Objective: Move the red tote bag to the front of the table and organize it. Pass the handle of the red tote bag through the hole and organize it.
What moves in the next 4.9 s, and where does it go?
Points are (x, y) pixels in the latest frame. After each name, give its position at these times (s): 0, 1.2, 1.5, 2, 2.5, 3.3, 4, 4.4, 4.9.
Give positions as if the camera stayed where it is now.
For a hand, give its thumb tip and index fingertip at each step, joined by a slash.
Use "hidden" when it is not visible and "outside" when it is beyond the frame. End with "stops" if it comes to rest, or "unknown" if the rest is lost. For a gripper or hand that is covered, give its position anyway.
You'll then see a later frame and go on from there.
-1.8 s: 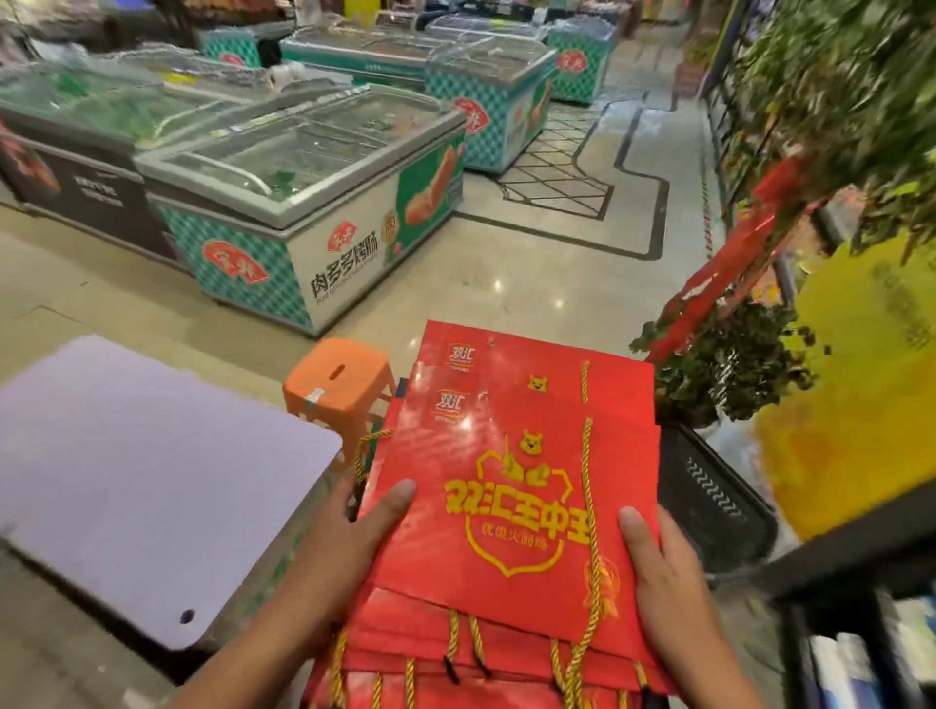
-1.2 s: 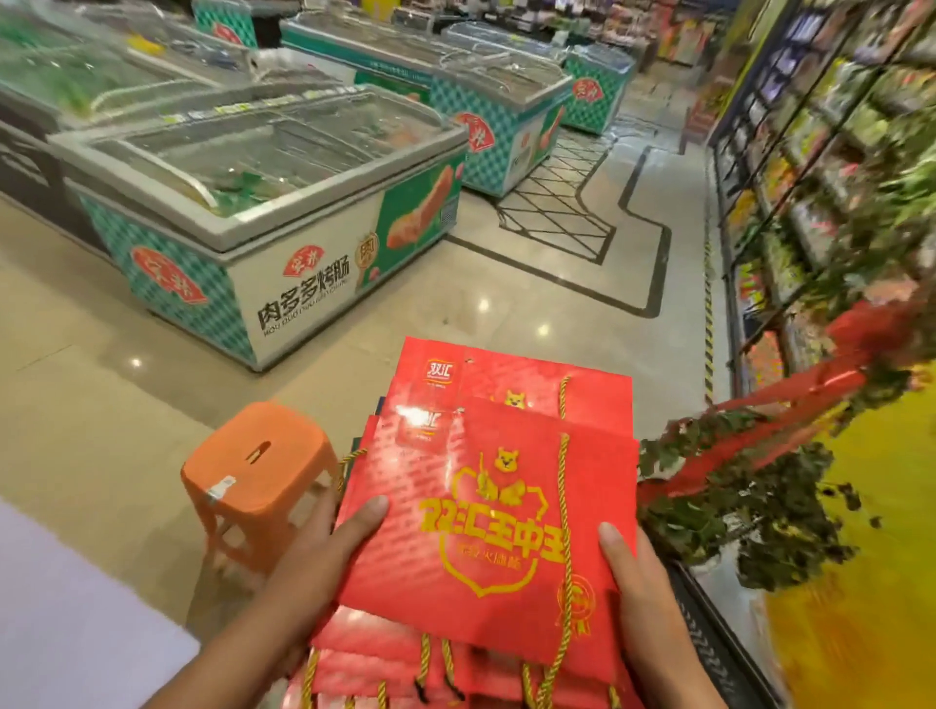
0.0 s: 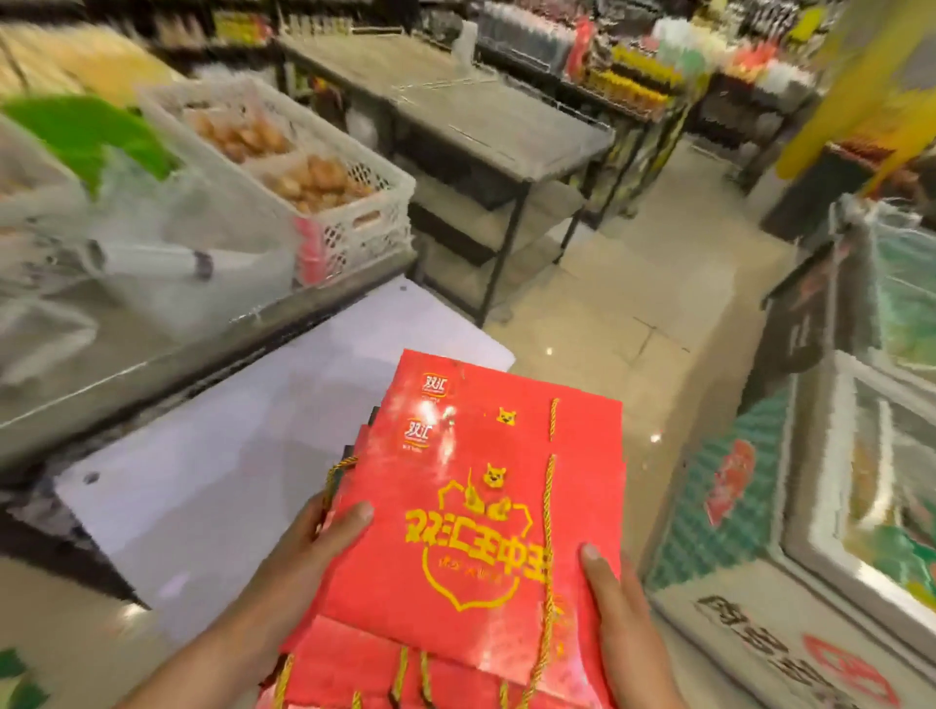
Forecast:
stack of paper tote bags: (468, 548) (368, 413) (322, 446) (243, 485) (245, 509) (256, 508) (213, 516) (220, 514) (293, 501)
red tote bag with gold rope handles: (471, 544) (356, 417) (294, 443) (212, 470) (183, 472) (197, 473) (151, 483) (156, 478) (242, 435)
red tote bag with gold rope handles: (506, 403) (264, 354) (204, 367) (149, 398) (132, 407) (144, 409) (97, 412) (112, 443) (112, 443)
left hand: (375, 498)/(367, 481) (311, 467)/(292, 482) (235, 503)/(215, 513) (139, 509)/(122, 537) (109, 520)/(113, 547) (132, 523)/(124, 553) (73, 536)/(100, 545) (71, 531)/(0, 577) (164, 496)/(147, 499)
right hand: (576, 542)/(576, 516) (378, 347)/(358, 358) (333, 373)/(315, 383) (256, 422)/(258, 416) (236, 424)/(241, 421) (252, 425)/(257, 429) (211, 436)/(210, 436) (213, 428)/(235, 414) (284, 391)/(289, 387)

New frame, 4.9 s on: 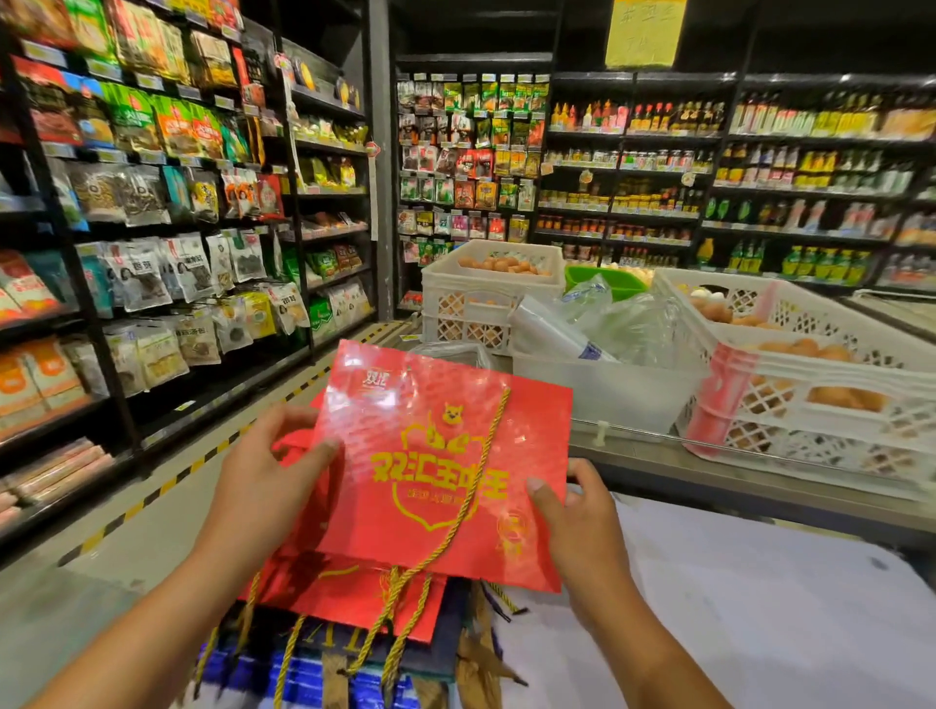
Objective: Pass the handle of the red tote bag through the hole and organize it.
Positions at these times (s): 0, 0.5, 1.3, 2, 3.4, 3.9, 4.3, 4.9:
red tote bag with gold rope handles: (446, 468) (646, 689) outside outside (706, 669) (698, 667) (696, 669) (705, 685)
left hand: (340, 440)/(328, 425) (546, 582)/(545, 548) (589, 685)/(597, 663) outside/(614, 703) (644, 705)/(641, 688) (642, 702)/(635, 672) (619, 686)/(633, 679) (608, 700)/(636, 703)
right hand: (532, 478)/(541, 478) (728, 607)/(709, 578) outside (706, 703)/(707, 698) (651, 660)/(656, 666) (643, 673)/(644, 679) (629, 689)/(633, 687) (647, 698)/(646, 686)

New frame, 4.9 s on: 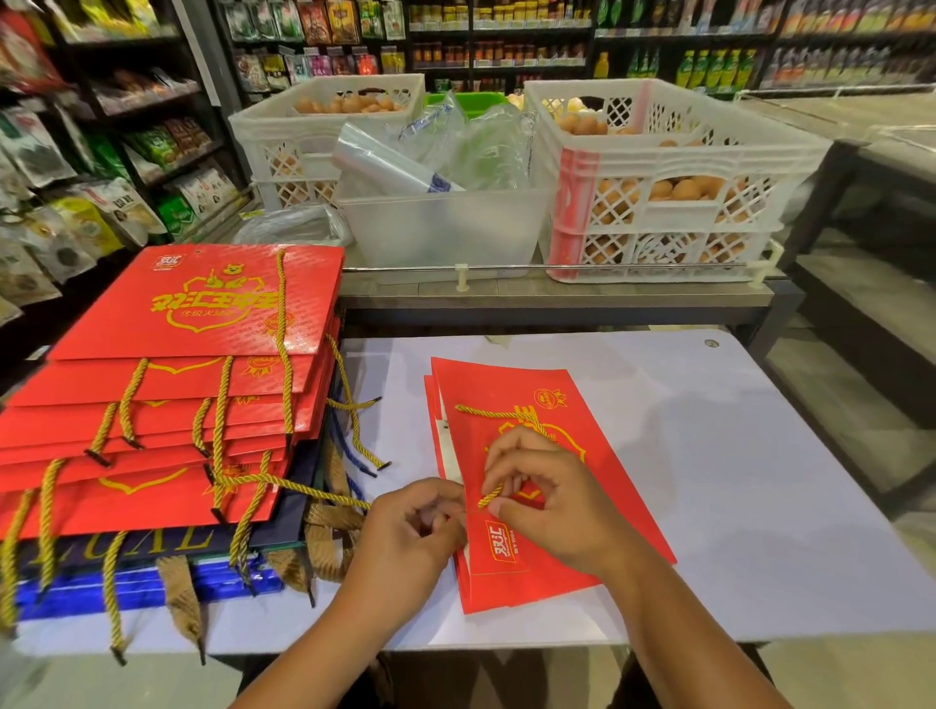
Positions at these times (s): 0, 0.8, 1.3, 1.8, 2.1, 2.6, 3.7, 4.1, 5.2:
red tote bag with gold rope handles: (538, 479) (527, 482) (533, 502) (584, 454) (650, 404) (609, 420) (584, 474) (577, 469) (571, 477)
left hand: (459, 515)/(478, 511) (460, 506)/(472, 496) (449, 504)/(457, 499) (447, 481)/(453, 446) (494, 509)/(486, 454) (579, 483)/(564, 502) (537, 491)/(534, 532) (467, 457)/(484, 450) (488, 472)/(487, 446)
right hand: (489, 504)/(484, 495) (485, 514)/(475, 484) (530, 654)/(494, 544) (693, 547)/(649, 491) (816, 423)/(794, 384) (788, 380)/(750, 356) (552, 490)/(505, 455) (538, 472)/(533, 463) (584, 442)/(550, 448)

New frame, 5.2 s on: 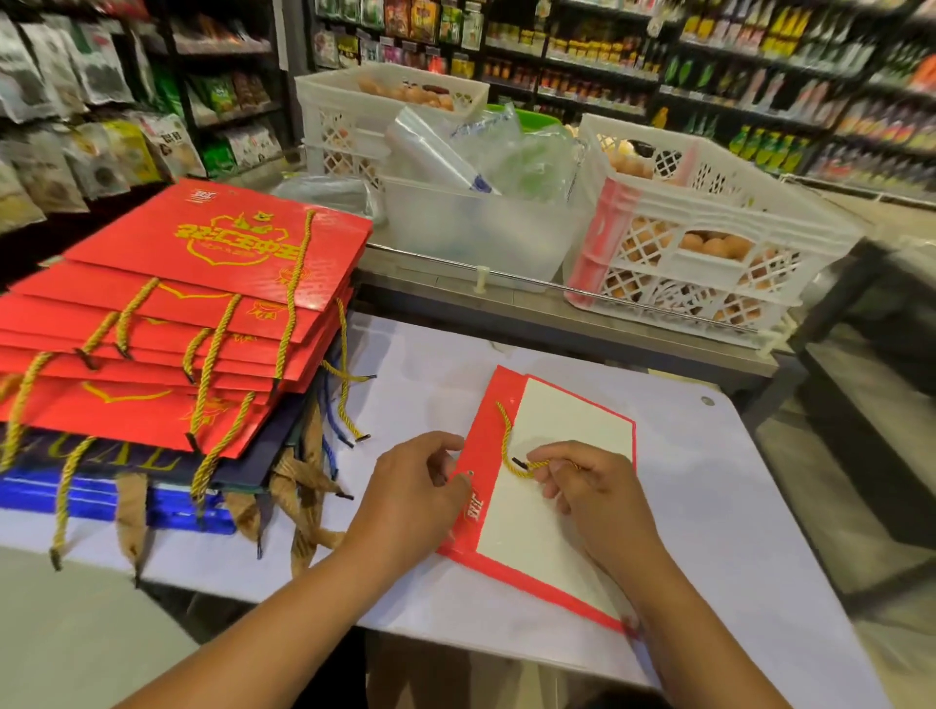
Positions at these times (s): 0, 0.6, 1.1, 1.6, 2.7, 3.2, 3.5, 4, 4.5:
red tote bag with gold rope handles: (544, 494) (493, 481) (488, 461) (512, 471) (515, 482) (512, 489) (510, 492) (503, 486) (495, 494)
left hand: (464, 470)/(468, 444) (432, 499)/(432, 460) (433, 481)/(434, 445) (449, 505)/(451, 463) (450, 515)/(446, 494) (447, 515)/(458, 515) (442, 520)/(459, 524) (452, 502)/(446, 480) (436, 512)/(452, 505)
right hand: (564, 464)/(530, 460) (491, 472)/(489, 468) (491, 439)/(483, 440) (485, 455)/(479, 452) (458, 496)/(456, 483) (461, 505)/(460, 503) (458, 513)/(460, 508) (483, 479)/(481, 485) (509, 596)/(520, 502)

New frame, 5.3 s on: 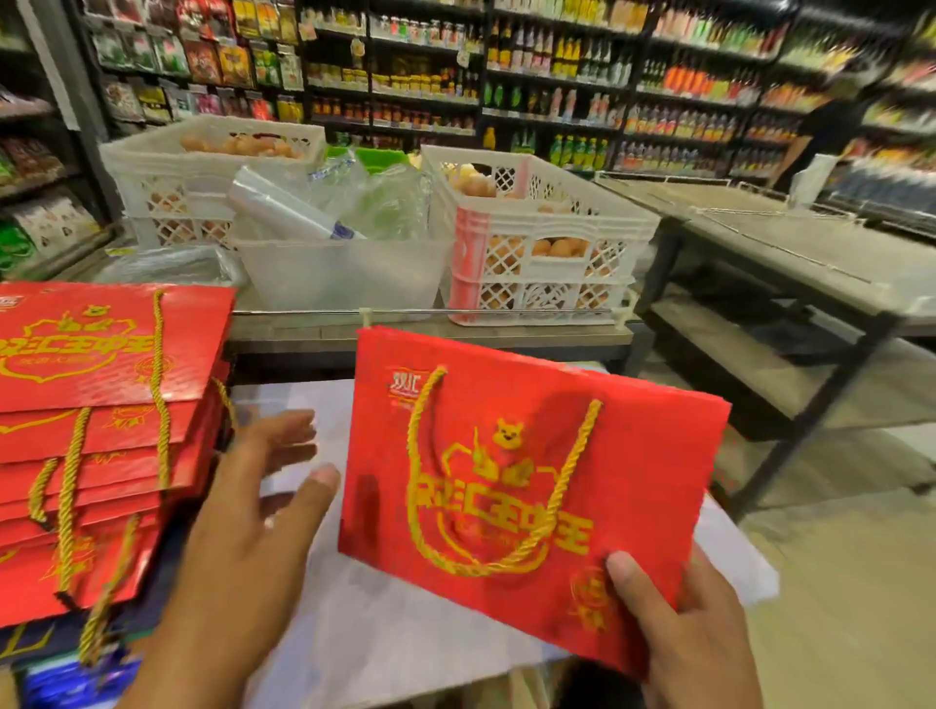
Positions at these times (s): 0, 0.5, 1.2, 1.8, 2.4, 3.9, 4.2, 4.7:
red tote bag with gold rope handles: (524, 497) (520, 554) (591, 419) (597, 412) (603, 409) (578, 405) stops
red tote bag with gold rope handles: (88, 345) (88, 345) (88, 345) (88, 345) (88, 345) outside (56, 309) (382, 517)
left hand: (327, 474)/(325, 427) (400, 553)/(403, 544) (535, 409)/(517, 416) (591, 444)/(567, 407) (549, 411)/(538, 383) outside outside (254, 471)/(263, 440)
right hand: (592, 549)/(605, 535) (642, 556)/(628, 556) (672, 404)/(690, 432) (601, 433)/(613, 396) (571, 410)/(579, 373) (222, 369)/(217, 351) (303, 371)/(282, 335) (525, 472)/(500, 435)

